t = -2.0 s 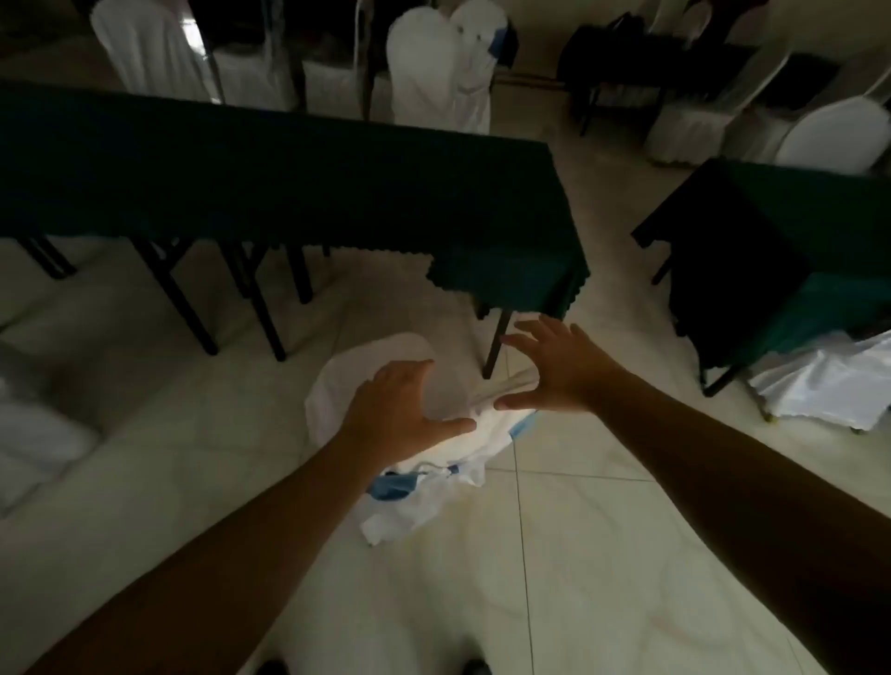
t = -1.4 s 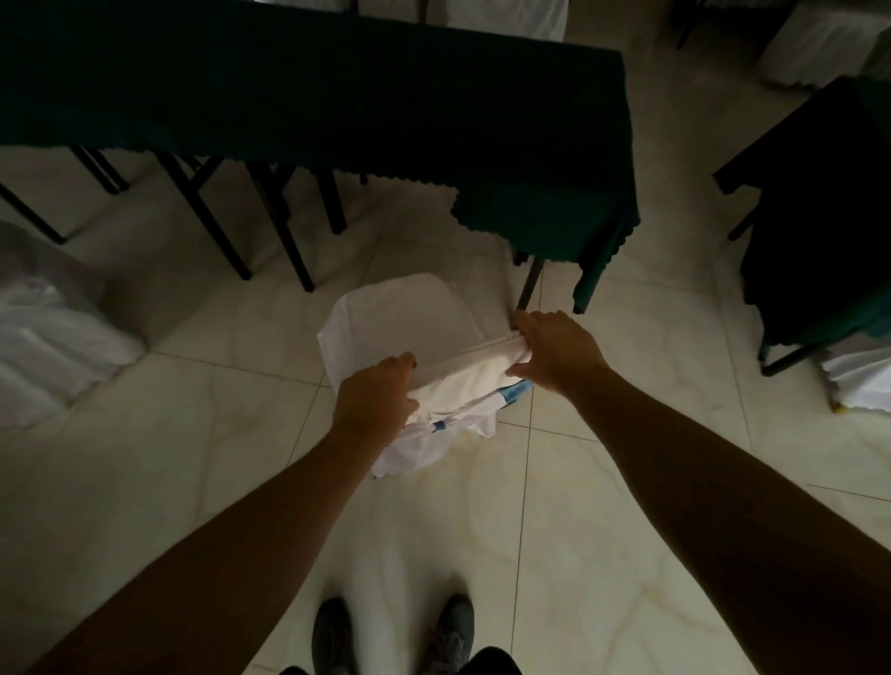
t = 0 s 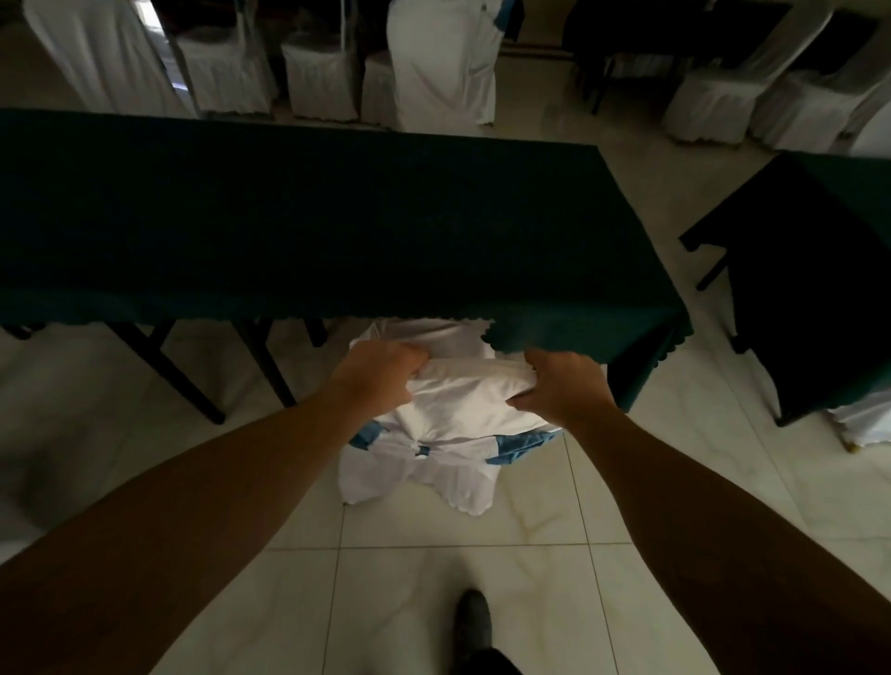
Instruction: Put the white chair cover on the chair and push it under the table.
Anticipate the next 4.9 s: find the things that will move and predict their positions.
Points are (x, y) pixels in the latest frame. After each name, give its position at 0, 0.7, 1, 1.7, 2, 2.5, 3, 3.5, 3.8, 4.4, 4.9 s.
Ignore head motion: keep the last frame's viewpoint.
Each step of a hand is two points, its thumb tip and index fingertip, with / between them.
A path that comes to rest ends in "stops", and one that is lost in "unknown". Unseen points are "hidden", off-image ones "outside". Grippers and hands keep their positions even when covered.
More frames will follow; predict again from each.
white-covered chair with blue sash: (439, 411) (448, 324) (434, 326) outside stops
left hand: (410, 388)/(414, 367) (413, 304)/(411, 278) (400, 310)/(399, 287) (397, 317)/(375, 253) (273, 306)/(212, 251) outside unknown
right hand: (507, 403)/(525, 375) (489, 298)/(501, 278) (475, 308)/(486, 290) (438, 307)/(451, 252) (321, 294)/(323, 221) outside unknown

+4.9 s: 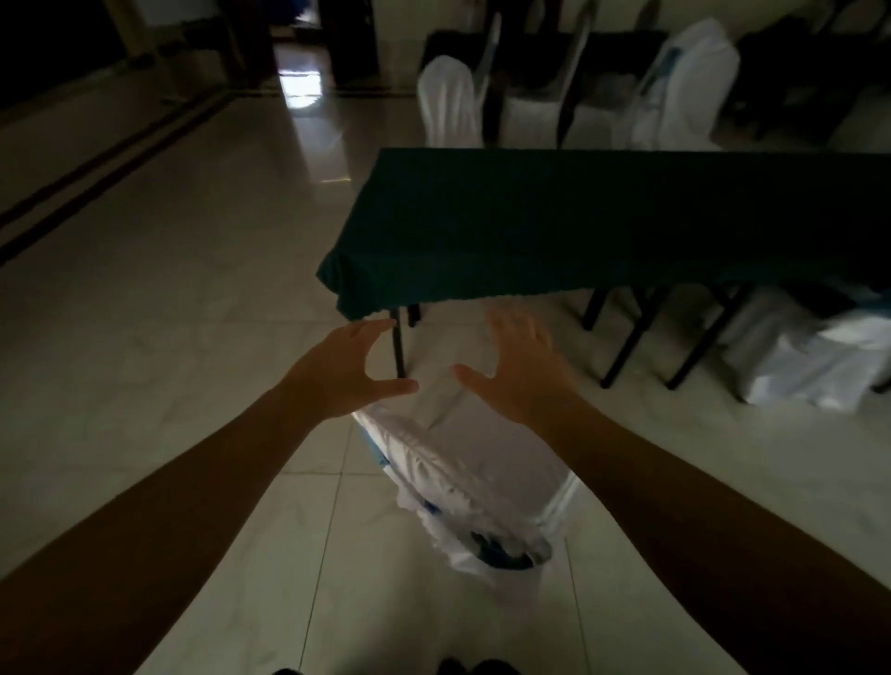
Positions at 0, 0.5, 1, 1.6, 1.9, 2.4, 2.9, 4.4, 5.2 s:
white-covered chair with blue sash: (466, 487) (466, 487) (486, 478) (488, 471) (490, 469) (500, 431) (504, 388) (513, 339) (512, 334)
left hand: (420, 385)/(389, 318) (403, 443)/(421, 387) (387, 456)/(392, 422) (395, 420)/(390, 416) (394, 415)/(391, 404) (422, 382)/(412, 375) (445, 334)/(432, 326) (508, 250)/(500, 246) (524, 257)/(510, 235)
right hand: (454, 363)/(491, 307) (434, 438)/(499, 406) (438, 508)/(481, 474) (488, 513)/(500, 492) (492, 484)/(501, 456) (526, 408)/(523, 376) (540, 343)/(536, 320) (574, 258)/(575, 246) (562, 252)/(566, 232)

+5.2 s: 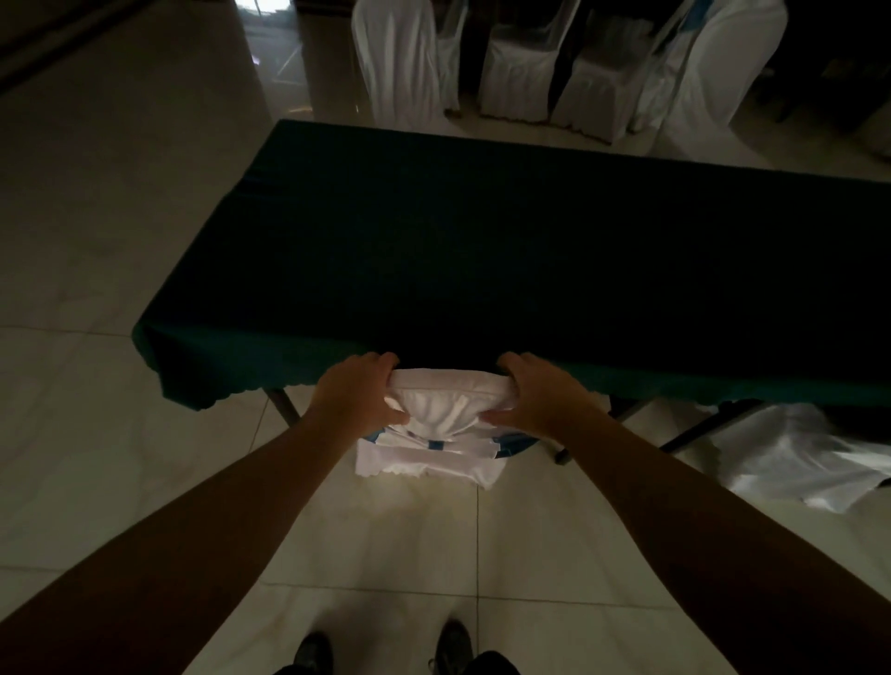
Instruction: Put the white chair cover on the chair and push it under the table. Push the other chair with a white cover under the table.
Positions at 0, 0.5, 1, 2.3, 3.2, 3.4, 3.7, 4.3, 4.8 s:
left hand: (411, 420)/(396, 366) (350, 404)/(291, 307) (4, 352)/outside outside outside outside outside outside outside
right hand: (477, 418)/(493, 366) (369, 377)/(390, 284) (29, 331)/(53, 237) outside outside outside outside outside outside

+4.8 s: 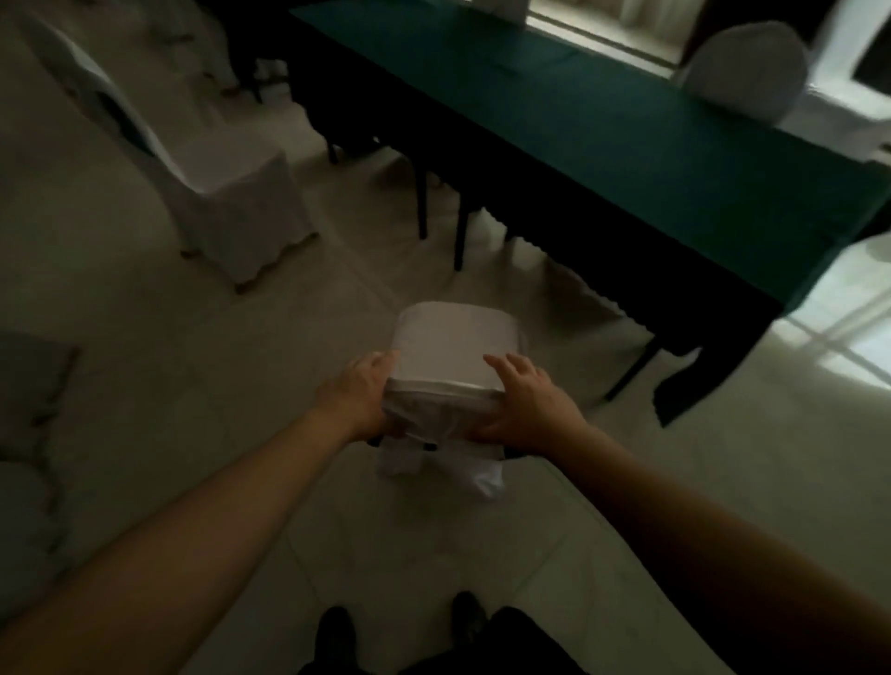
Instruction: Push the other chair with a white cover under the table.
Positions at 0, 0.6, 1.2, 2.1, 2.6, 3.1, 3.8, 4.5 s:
white-covered chair with blue sash: (445, 397) (450, 397) (469, 368) (505, 290) (514, 260) (559, 245) (572, 224) (565, 219)
left hand: (406, 433)/(394, 353) (388, 403)/(386, 386) (427, 332)/(432, 321) (486, 202)/(491, 205) (500, 164)/(504, 169) (557, 155)/(560, 158) (555, 153)/(559, 151) (550, 169)/(556, 160)
right hand: (464, 433)/(486, 352) (501, 428)/(522, 405) (538, 368)/(564, 365) (535, 273)/(567, 282) (536, 232)/(561, 244) (600, 211)/(629, 216) (612, 188)/(633, 184) (594, 191)/(620, 189)

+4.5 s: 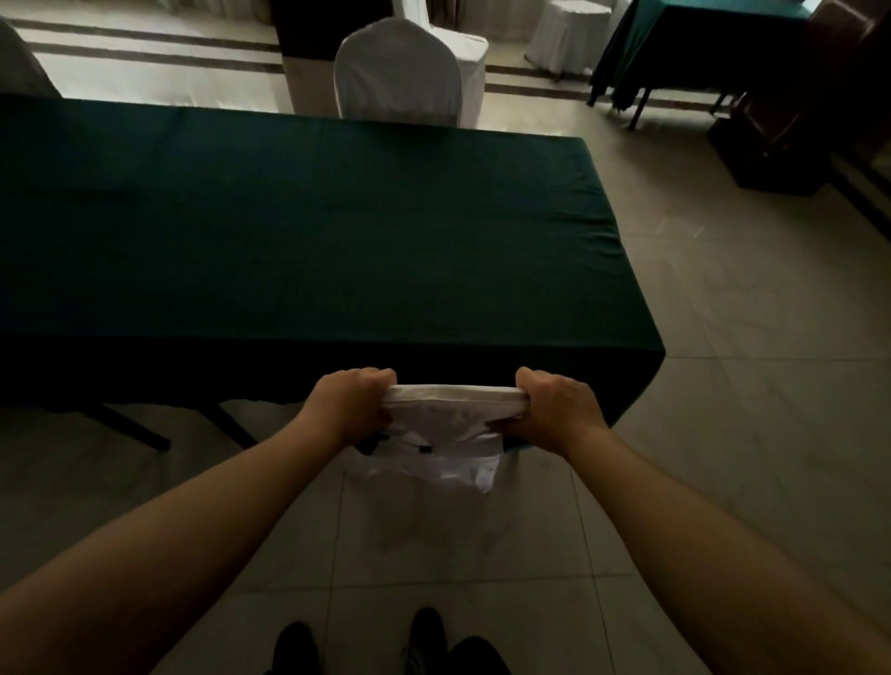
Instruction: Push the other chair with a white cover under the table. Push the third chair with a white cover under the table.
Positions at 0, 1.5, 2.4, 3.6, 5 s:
white-covered chair with blue sash: (440, 429) hidden hidden (351, 444) (351, 444)

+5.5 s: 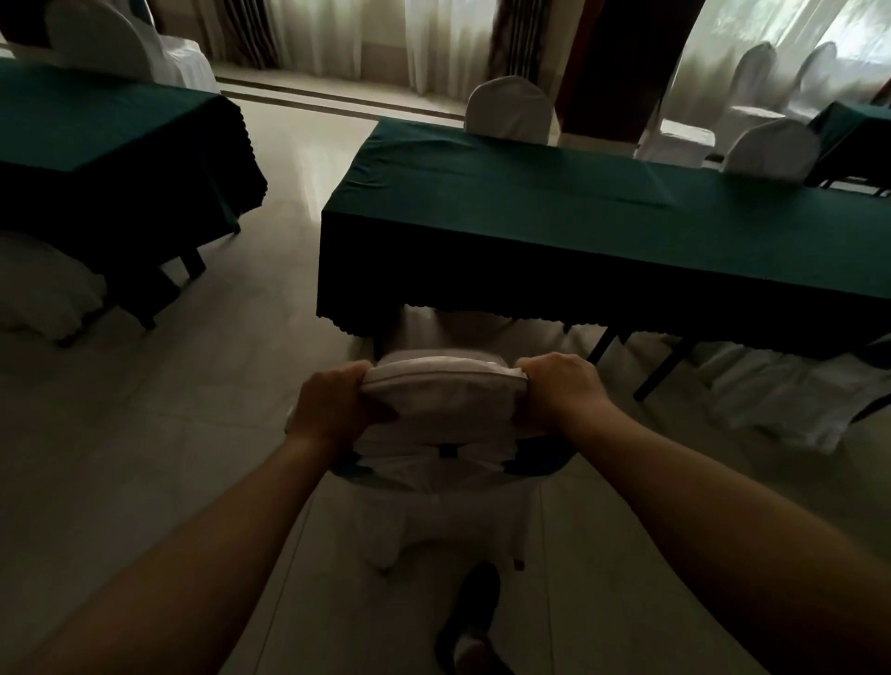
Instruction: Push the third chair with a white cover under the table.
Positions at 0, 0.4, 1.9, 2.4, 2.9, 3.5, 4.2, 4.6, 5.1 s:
white-covered chair with blue sash: (445, 445) (462, 374) (467, 240) (466, 233) (467, 223) (474, 192) (474, 192) (469, 193) (475, 202)
left hand: (395, 415)/(366, 392) (438, 317)/(418, 297) (450, 202)/(439, 187) (444, 209)/(434, 195) (444, 212)/(433, 196) (483, 115)/(471, 74) (474, 134)/(460, 104) (447, 193)/(441, 192) (433, 207)/(433, 196)
right hand: (510, 409)/(523, 386) (526, 322)/(537, 305) (509, 211)/(517, 203) (505, 214)/(516, 206) (509, 217)/(517, 210) (515, 111)/(531, 79) (509, 133)/(526, 98) (505, 201)/(509, 198) (516, 214)/(515, 205)

